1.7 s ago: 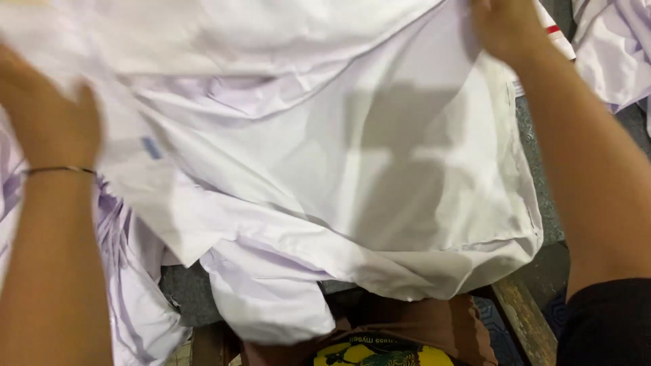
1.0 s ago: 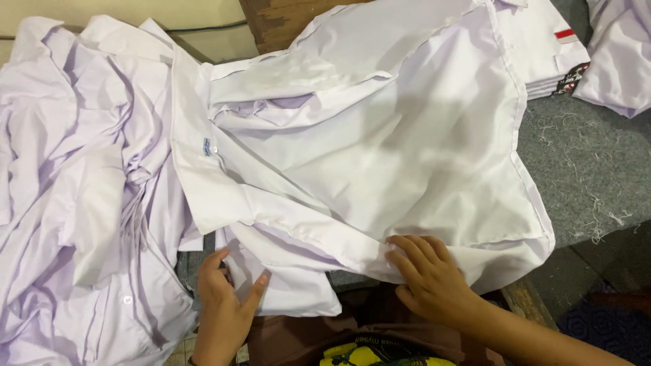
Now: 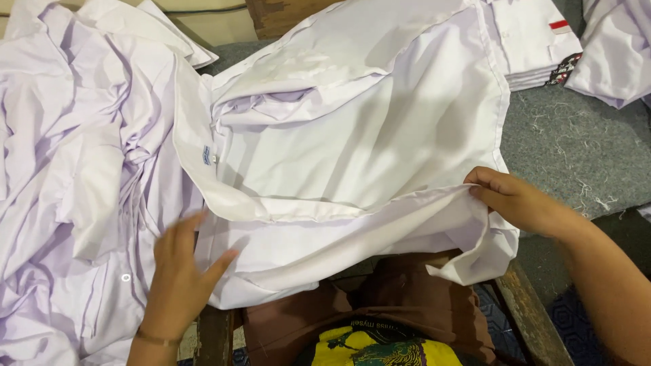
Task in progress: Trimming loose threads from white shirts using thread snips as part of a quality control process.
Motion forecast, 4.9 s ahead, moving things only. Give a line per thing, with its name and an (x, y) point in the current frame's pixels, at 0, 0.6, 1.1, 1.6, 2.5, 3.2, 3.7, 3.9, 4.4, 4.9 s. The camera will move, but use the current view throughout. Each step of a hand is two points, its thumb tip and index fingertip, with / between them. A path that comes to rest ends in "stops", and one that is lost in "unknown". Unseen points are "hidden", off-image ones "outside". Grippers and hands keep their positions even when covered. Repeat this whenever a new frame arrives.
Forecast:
white collared shirt: (351, 168) (355, 162) (350, 154) (354, 152) (353, 155) (355, 155) (355, 155) (354, 156) (353, 156) (357, 160)
left hand: (238, 254)/(207, 222) (193, 165)/(171, 159) (209, 160)/(193, 156) (227, 248)/(186, 230) (209, 269)/(195, 251) (226, 207)/(175, 191) (167, 190)/(155, 204) (168, 190)/(157, 190) (197, 224)/(175, 216) (207, 220)/(190, 215)
right hand: (472, 189)/(463, 202) (528, 228)/(516, 231) (570, 141)/(569, 141) (512, 240)/(520, 232) (557, 188)/(562, 223) (546, 187)/(544, 208) (541, 179)/(561, 203) (532, 176)/(541, 196) (528, 156)/(515, 164) (539, 156)/(538, 170)

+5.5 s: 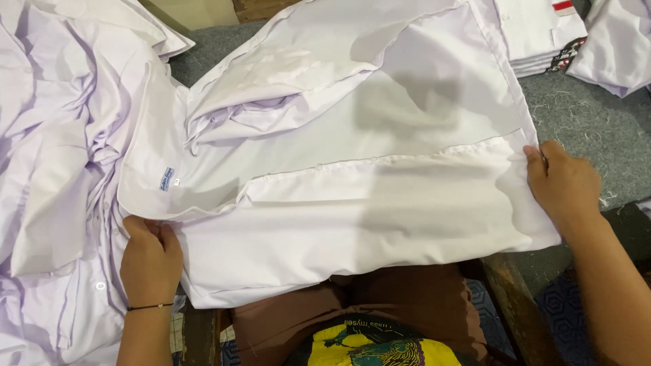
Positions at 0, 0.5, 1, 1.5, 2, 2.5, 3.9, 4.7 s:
white collared shirt: (346, 158) (347, 156) (349, 150) (344, 148) (338, 148) (329, 140) (313, 136) (336, 145)
black and magenta thread snips: hidden hidden hidden hidden hidden hidden (232, 50) (250, 54)
left hand: (163, 229)/(147, 230) (194, 209)/(185, 196) (162, 172)/(148, 174) (277, 206)/(275, 184) (250, 217)/(230, 182) (212, 177)/(193, 137) (221, 187)/(211, 176) (212, 211)/(202, 173)
right hand: (531, 151)/(548, 170) (507, 140)/(508, 121) (515, 130)/(522, 132) (419, 174)/(417, 144) (393, 189)/(392, 154) (275, 165)/(270, 157) (244, 93)/(232, 96) (246, 62)/(261, 37)

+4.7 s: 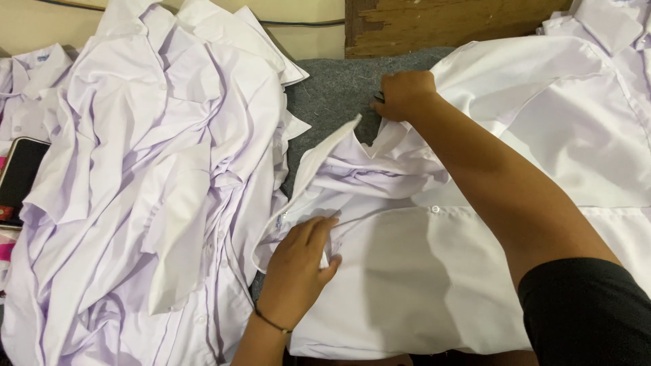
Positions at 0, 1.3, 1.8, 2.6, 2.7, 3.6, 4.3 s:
white collared shirt: (478, 208) (461, 201) (459, 204) stops
black and magenta thread snips: (380, 98) (345, 215) (355, 220) stops
left hand: (336, 261)/(335, 221) (327, 210)/(327, 209) (324, 215)/(328, 213) stops
right hand: (370, 104)/(385, 79) (362, 214)/(344, 225) (353, 231)/(356, 215) (349, 232)/(351, 222) (349, 232)/(351, 222) (350, 227)/(351, 219) (351, 226)/(352, 220)

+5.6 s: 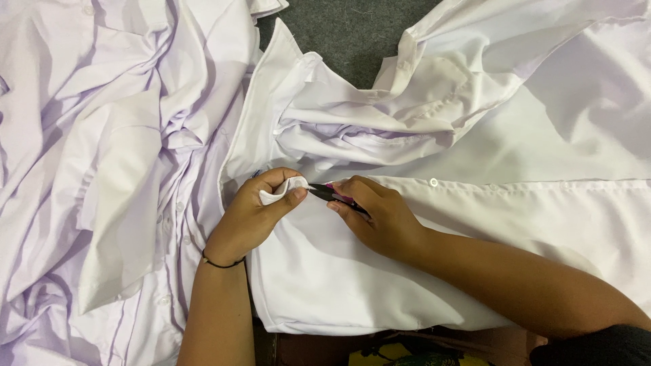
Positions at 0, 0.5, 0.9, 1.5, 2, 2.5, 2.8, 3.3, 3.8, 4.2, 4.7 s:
white collared shirt: (460, 180) (459, 180) (459, 179) (459, 180) (458, 179) (458, 179) (458, 179) (458, 180) (461, 178) (470, 180) (479, 181)
black and magenta thread snips: (335, 196) (335, 195) (334, 195) (336, 194) (338, 193) (338, 194) (338, 194) (341, 190) (345, 193) (342, 201) (355, 190)
left hand: (299, 188)/(306, 185) (301, 188)/(307, 186) (302, 188)/(307, 186) (301, 188)/(306, 184) (303, 187)/(307, 185) (303, 188)/(304, 188) (303, 189)/(304, 188) (305, 188)/(308, 182) (300, 171)/(302, 168) (311, 184)/(310, 176) (247, 202)/(262, 210)
right hand: (334, 201)/(337, 194) (333, 200)/(337, 195) (334, 199)/(337, 195) (335, 198)/(339, 197) (336, 197)/(342, 195) (336, 197)/(340, 196) (336, 198)/(341, 198) (341, 194)/(347, 193) (341, 196)/(342, 185) (338, 209)/(338, 189) (352, 199)/(353, 181)

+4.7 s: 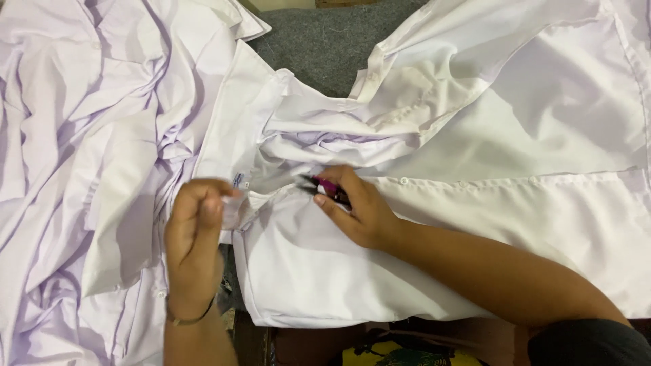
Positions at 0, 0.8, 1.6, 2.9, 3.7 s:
white collared shirt: (432, 176) (435, 180) (427, 178) (426, 181) (450, 189)
black and magenta thread snips: (323, 188) (326, 188) (323, 189) (322, 190) (350, 157)
left hand: (215, 197)/(232, 205) (228, 199)/(229, 187) (250, 201)/(250, 200) (245, 222)/(244, 224) (252, 325)/(247, 306)
right hand: (320, 196)/(322, 180) (314, 194)/(311, 182) (319, 194)/(317, 188) (318, 194)/(317, 190) (342, 160)/(350, 168)

